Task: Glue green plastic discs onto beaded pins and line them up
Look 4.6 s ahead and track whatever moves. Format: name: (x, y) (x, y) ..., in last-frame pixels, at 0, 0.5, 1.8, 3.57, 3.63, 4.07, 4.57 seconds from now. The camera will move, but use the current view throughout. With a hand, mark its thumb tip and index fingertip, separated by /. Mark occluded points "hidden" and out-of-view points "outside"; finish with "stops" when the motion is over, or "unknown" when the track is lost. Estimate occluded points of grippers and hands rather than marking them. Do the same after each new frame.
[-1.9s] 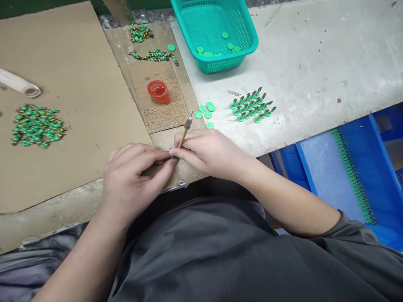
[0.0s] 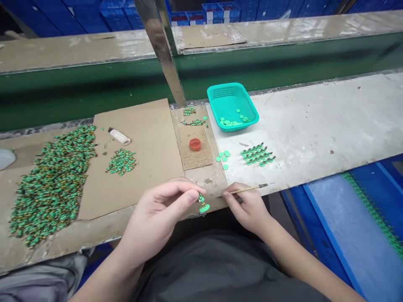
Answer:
wooden glue applicator stick: (246, 190) (245, 188) (233, 185) (278, 214) (275, 215) (303, 221) (314, 221)
beaded pin with green disc base: (203, 205) (207, 186) (209, 192) (235, 209) (239, 203) (265, 163) (264, 162)
left hand: (202, 187)/(203, 195) (203, 185)/(208, 187) (205, 192)/(209, 190) (234, 201)/(218, 194) (240, 195)/(224, 191) (263, 159)/(259, 161) (250, 143)/(243, 141)
right hand: (223, 192)/(222, 202) (224, 191)/(224, 203) (213, 191)/(210, 195) (254, 212)/(248, 215) (256, 213)/(250, 216) (285, 216)/(277, 219) (293, 217)/(284, 222)

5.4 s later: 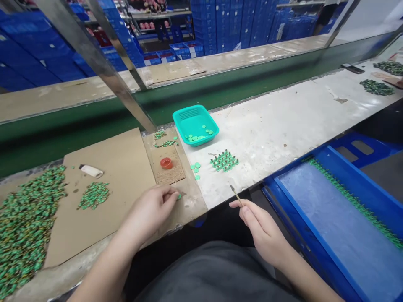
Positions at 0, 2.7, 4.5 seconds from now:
wooden glue applicator stick: (238, 199) (164, 148) (168, 172)
right hand: (238, 208)/(226, 205) (156, 162)/(157, 167) (165, 179)/(161, 182)

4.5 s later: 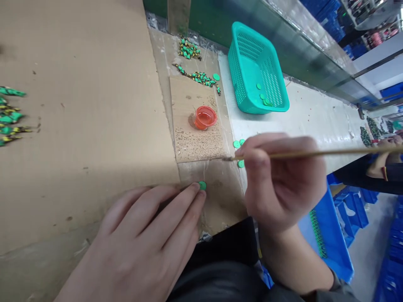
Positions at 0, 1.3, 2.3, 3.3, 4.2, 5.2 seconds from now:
wooden glue applicator stick: (312, 154) (248, 62) (283, 183) (275, 183) (293, 209) (232, 209)
left hand: (186, 229)/(206, 199) (192, 220)/(203, 199) (191, 228)/(203, 208) (187, 230)/(203, 209) (196, 215)/(210, 196) (0, 229)/outside
right hand: (241, 153)/(247, 161) (210, 82)/(224, 109) (212, 187)/(218, 200) (209, 187)/(216, 200) (254, 193)/(255, 196) (210, 211)/(211, 207)

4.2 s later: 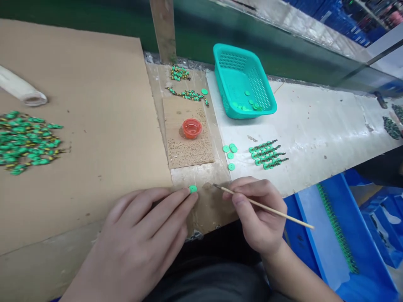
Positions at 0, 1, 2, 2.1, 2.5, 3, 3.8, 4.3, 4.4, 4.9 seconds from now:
wooden glue applicator stick: (264, 207) (218, 210) (238, 228) (242, 255) (282, 283) (275, 264) (227, 203) (249, 200) (253, 196) (266, 179)
green plastic disc: (193, 189) (201, 193) (199, 197) (196, 191) stops
green and gold beaded pin: hidden hidden hidden outside outside outside (194, 194) (204, 190) stops
left hand: (183, 216)/(196, 198) (40, 225)/(39, 207) unknown
right hand: (232, 194)/(229, 196) (197, 212)/(199, 209) (211, 220)/(209, 227) (207, 241)/(204, 248) unknown

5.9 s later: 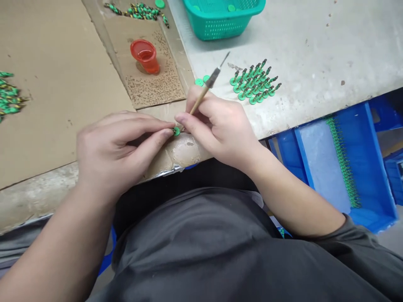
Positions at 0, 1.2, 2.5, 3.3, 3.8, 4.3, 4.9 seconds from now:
wooden glue applicator stick: (205, 91) (192, 87) (207, 102) (205, 111) (197, 103) (227, 105) (239, 122)
green plastic disc: (177, 131) (177, 133) (175, 132) (177, 136) (176, 134) (174, 133) (170, 136)
left hand: (172, 129)/(175, 128) (173, 128)/(176, 128) (170, 135)/(173, 126) (171, 135)/(173, 131) (168, 134)/(170, 135) (165, 129)/(169, 135) (165, 131)/(167, 138)
right hand: (175, 115)/(188, 132) (162, 118)/(173, 125) (180, 127)/(189, 136) (172, 130)/(175, 138) (167, 130)/(177, 142) (185, 123)/(192, 136) (202, 130)/(201, 142)

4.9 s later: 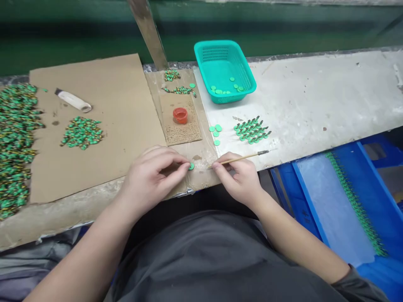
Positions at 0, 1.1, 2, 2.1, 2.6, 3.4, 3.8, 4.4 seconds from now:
wooden glue applicator stick: (239, 159) (238, 155) (214, 151) (215, 146) (224, 144) (214, 154) (207, 165) (243, 147)
right hand: (213, 163)/(212, 171) (209, 165)/(209, 173) (190, 167)/(194, 173) (189, 167)/(196, 175) (194, 163)/(202, 172) (189, 170)/(195, 172) (189, 170)/(193, 175) (215, 157)/(218, 167)

